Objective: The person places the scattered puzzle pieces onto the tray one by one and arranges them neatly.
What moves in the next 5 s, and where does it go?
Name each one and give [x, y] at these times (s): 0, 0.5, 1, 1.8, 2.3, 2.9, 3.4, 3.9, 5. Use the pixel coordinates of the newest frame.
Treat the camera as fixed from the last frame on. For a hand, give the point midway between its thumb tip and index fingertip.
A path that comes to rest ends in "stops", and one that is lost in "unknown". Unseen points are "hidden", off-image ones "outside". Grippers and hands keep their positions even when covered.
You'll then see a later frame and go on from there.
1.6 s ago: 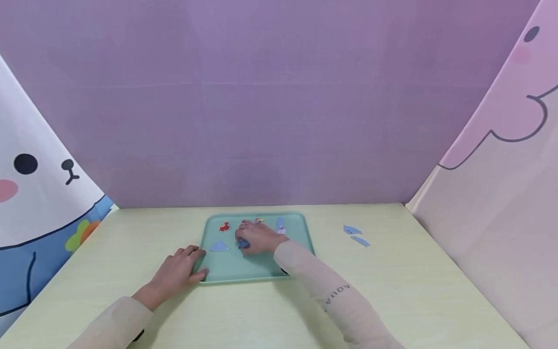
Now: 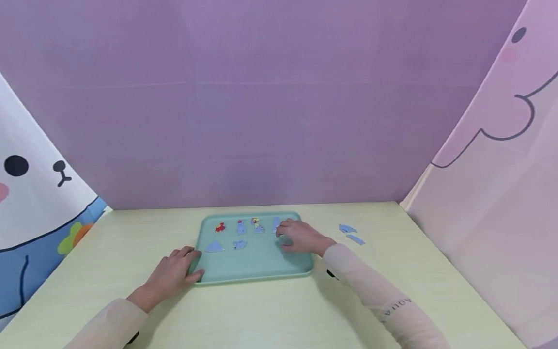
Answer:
long narrow blue puzzle piece: [356, 239] [356, 239] [356, 239] [356, 239] [356, 239] [356, 239] [357, 240] [357, 241] [333, 241]
right hand: [278, 243] [300, 239] [322, 239] [350, 240] [355, 240] [356, 242] [356, 242] [356, 242] [332, 243]

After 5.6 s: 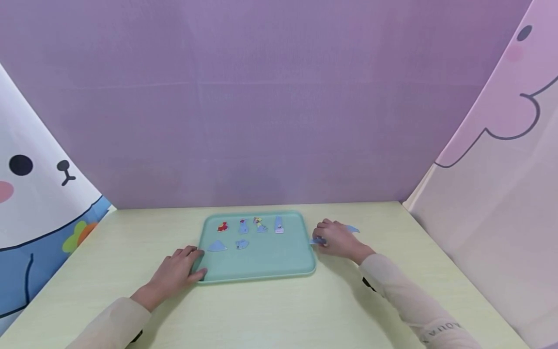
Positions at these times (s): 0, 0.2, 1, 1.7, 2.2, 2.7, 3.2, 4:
long narrow blue puzzle piece: [317, 242] [312, 243] [281, 245] [264, 243] stops
right hand: [316, 244] [308, 245] [279, 245] [262, 242] [259, 242] [258, 244] [263, 240] [292, 234]

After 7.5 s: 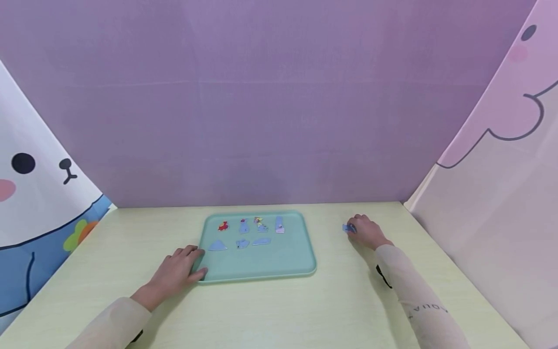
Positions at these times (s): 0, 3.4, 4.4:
wide tapered blue puzzle piece: [350, 228] [296, 238] [284, 240]
right hand: [347, 231] [292, 241] [279, 242]

